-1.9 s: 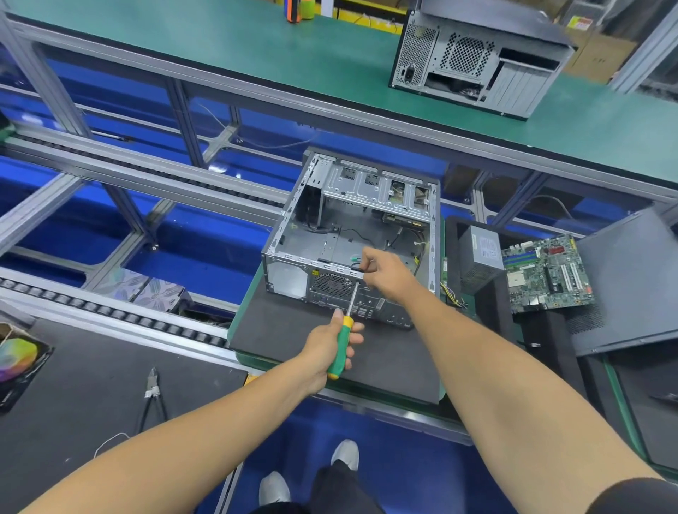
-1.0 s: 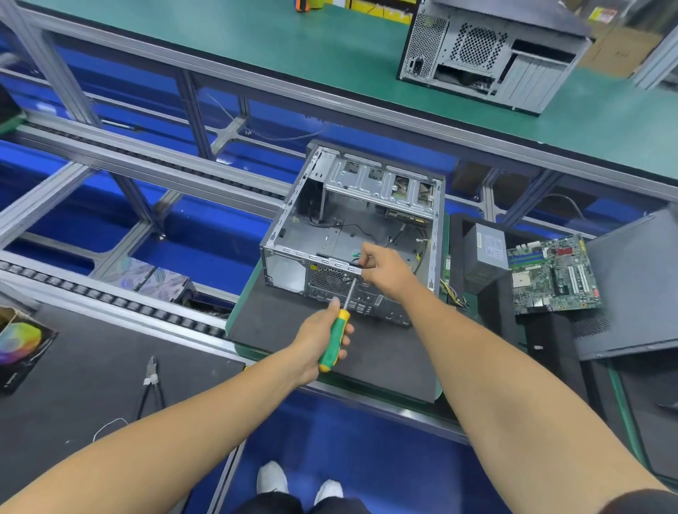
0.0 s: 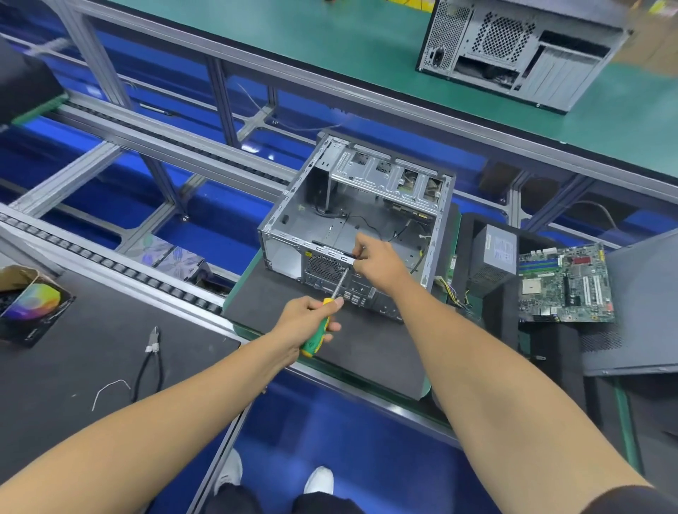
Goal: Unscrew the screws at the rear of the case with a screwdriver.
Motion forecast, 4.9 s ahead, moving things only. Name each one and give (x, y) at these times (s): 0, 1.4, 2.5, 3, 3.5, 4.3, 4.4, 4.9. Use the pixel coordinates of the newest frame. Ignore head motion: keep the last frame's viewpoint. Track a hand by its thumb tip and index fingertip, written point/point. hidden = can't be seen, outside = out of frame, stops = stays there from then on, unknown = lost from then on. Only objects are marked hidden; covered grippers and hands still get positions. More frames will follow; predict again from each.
green and yellow screwdriver: (325, 314) (328, 316) (328, 314) (328, 315) (325, 316) (338, 287) (345, 285) (380, 282)
left hand: (343, 299)/(324, 310) (339, 295)/(332, 315) (325, 295)/(342, 316) (323, 297)/(340, 318) (321, 299)/(337, 319) (334, 273)/(349, 293) (342, 271)/(356, 292) (379, 268)/(388, 290)
right hand: (360, 267)/(360, 260) (361, 267)/(361, 260) (360, 267)/(359, 260) (359, 268)/(359, 261) (360, 268)/(359, 260) (372, 237)/(367, 238) (373, 240)/(373, 239) (427, 245)/(429, 246)

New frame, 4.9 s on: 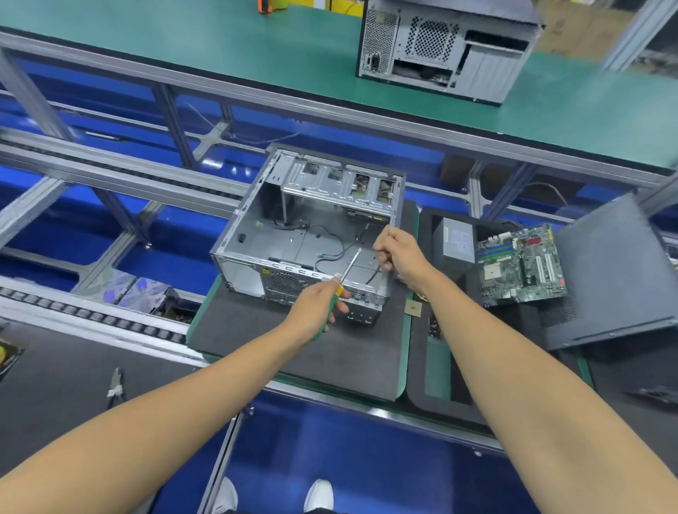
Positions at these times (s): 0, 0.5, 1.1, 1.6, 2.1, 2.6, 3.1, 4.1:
green and yellow screwdriver: (339, 291) (299, 301) (260, 340) (262, 321) (256, 312) (256, 311) (253, 308) (253, 318)
left hand: (335, 278)/(348, 298) (291, 293)/(309, 306) (253, 330)/(271, 342) (263, 315)/(265, 299) (259, 304)/(261, 288) (259, 305)/(262, 289) (259, 299)/(262, 281) (267, 284)/(257, 298)
right hand: (381, 248)/(382, 249) (322, 334)/(325, 331) (298, 333)/(294, 322) (280, 271)/(273, 248) (284, 274)/(269, 259) stops

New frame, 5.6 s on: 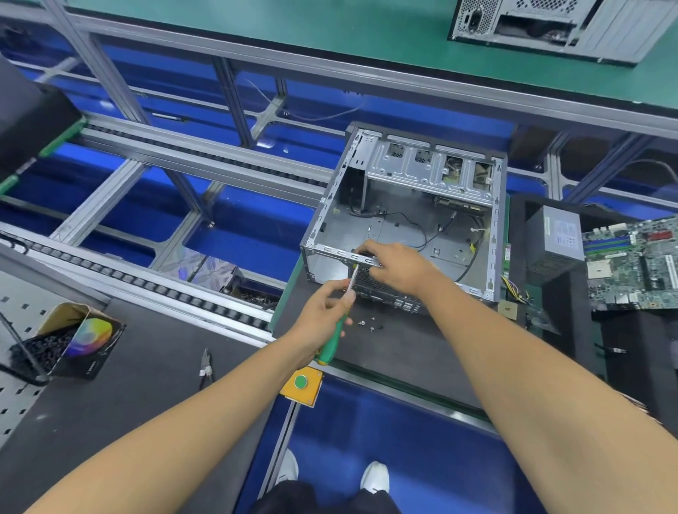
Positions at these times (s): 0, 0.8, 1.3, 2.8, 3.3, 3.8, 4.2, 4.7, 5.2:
left hand: (356, 292)/(353, 284) (336, 287)/(341, 301) (347, 297)/(353, 313) (336, 293)/(354, 316) (348, 296)/(349, 314) (354, 298)/(335, 307) (333, 288)/(351, 310) (342, 292)/(355, 307) (343, 290)/(349, 302)
right hand: (372, 269)/(357, 253) (376, 268)/(359, 253) (376, 270)/(375, 255) stops

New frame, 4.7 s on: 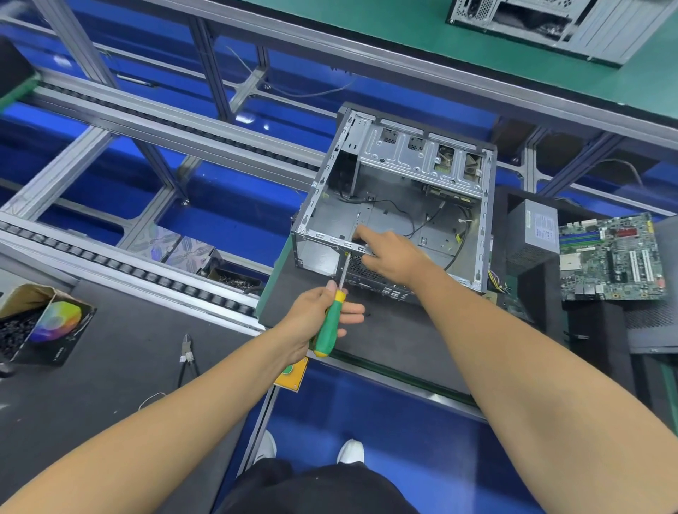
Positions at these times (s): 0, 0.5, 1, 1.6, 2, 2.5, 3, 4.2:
left hand: (334, 280)/(346, 295) (335, 278)/(340, 290) (357, 279)/(342, 280) (347, 276)/(357, 272) (356, 265)/(343, 271) (344, 259)/(349, 258) (353, 252)/(351, 259) (347, 251)/(357, 262)

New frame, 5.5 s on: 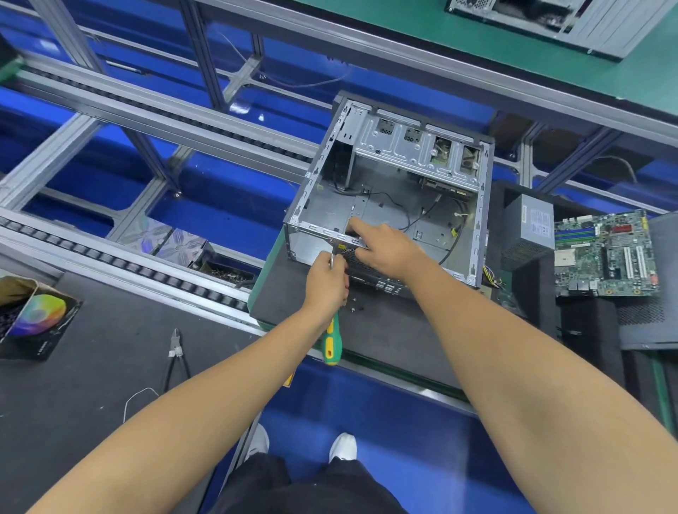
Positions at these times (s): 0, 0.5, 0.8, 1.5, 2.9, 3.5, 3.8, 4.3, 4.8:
green and yellow screwdriver: (333, 308) (326, 310) (322, 312) (314, 314) (322, 302) (325, 308) stops
left hand: (337, 259)/(341, 269) (340, 294)/(328, 299) (338, 289)/(320, 282) (335, 279)/(332, 279) (336, 270)/(335, 274) (335, 269)/(336, 275) (333, 269)/(332, 275) (335, 266)/(341, 274) (344, 273)/(345, 277)

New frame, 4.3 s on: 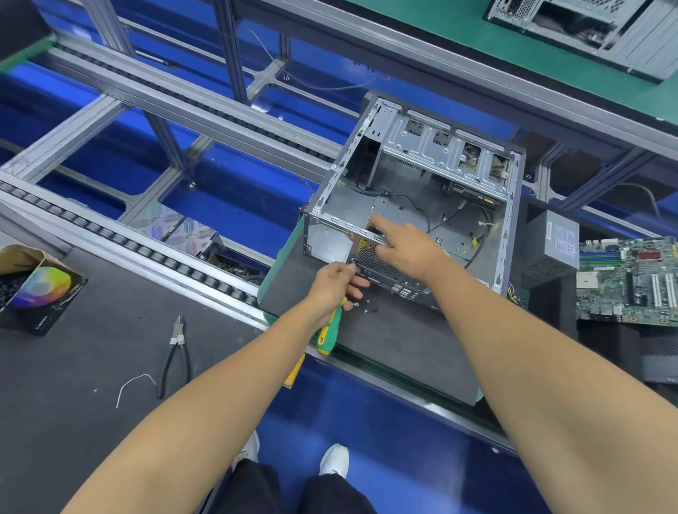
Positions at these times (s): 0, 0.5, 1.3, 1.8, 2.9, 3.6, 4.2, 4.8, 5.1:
left hand: (351, 265)/(357, 274) (361, 272)/(361, 278) (351, 265)/(352, 271) (354, 266)/(353, 272) (354, 275)/(346, 277) (359, 271)/(354, 284) (354, 269)/(361, 280) (363, 284)/(349, 285) (353, 275)/(347, 286)

